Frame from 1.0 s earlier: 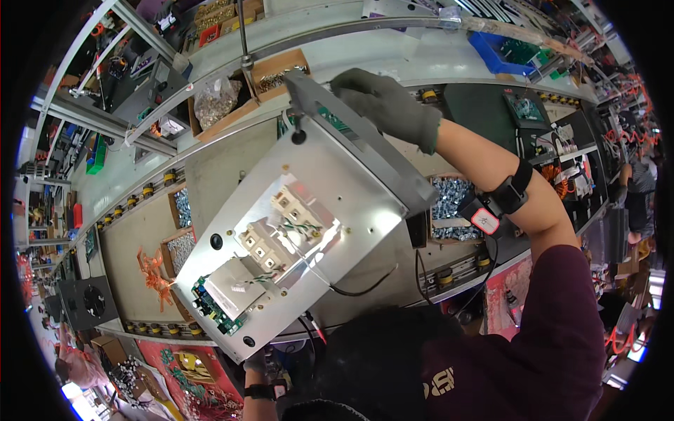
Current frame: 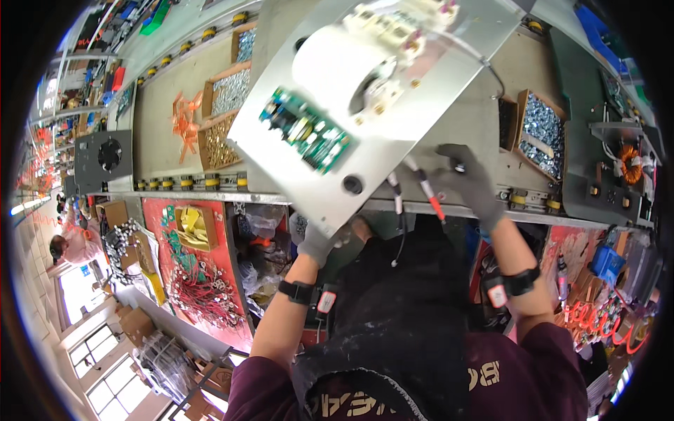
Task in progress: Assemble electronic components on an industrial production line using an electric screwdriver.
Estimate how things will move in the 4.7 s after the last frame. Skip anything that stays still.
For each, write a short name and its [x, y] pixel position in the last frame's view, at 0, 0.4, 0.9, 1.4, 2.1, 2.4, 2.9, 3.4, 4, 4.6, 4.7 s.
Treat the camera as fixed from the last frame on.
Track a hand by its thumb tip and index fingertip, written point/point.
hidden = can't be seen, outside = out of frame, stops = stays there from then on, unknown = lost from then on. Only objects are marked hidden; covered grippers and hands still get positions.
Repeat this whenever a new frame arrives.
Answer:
metal chassis assembly with circuit board and copper coil: [363, 95] [397, 111] [381, 78] [414, 45] [419, 52] [425, 47] [421, 52] [396, 80] [381, 156] [386, 158] [387, 158]
left hand: [343, 201]/[349, 211] [367, 205]/[365, 219] [373, 214]/[370, 223] [352, 89]/[341, 77] [347, 71]/[312, 48] [351, 48]/[326, 23] [351, 45]/[336, 30] [345, 110]/[349, 105] [372, 164]/[371, 140] [364, 174]/[368, 148] [366, 174]/[370, 149]
right hand: [447, 171]/[448, 154] [451, 157]/[456, 135] [444, 190]/[422, 209] [499, 220]/[487, 270] [520, 217]/[510, 263] [517, 211]/[505, 258] [503, 212]/[495, 262] [502, 223]/[469, 248] [418, 225]/[424, 207] [400, 215]/[401, 201] [399, 216]/[400, 203]

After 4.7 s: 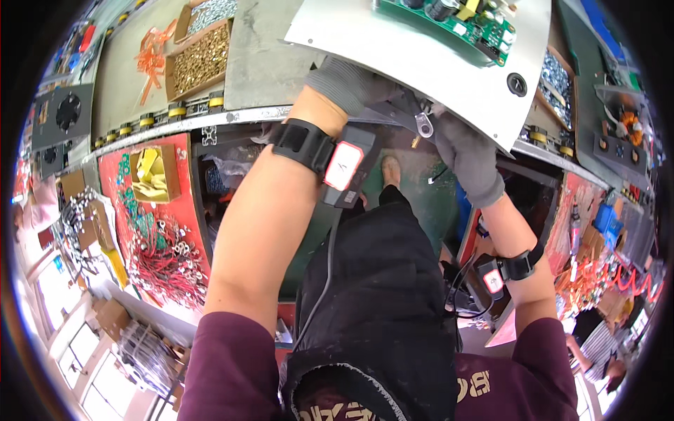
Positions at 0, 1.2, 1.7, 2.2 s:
metal chassis assembly with circuit board and copper coil: [430, 47] [470, 9] outside [267, 3]
left hand: [392, 75]/[396, 49] [283, 160]/[276, 140] [99, 285]/[104, 282] unknown
right hand: [435, 126]/[434, 113] [431, 105]/[436, 94] [403, 132]/[405, 119] [244, 174]/[253, 161]

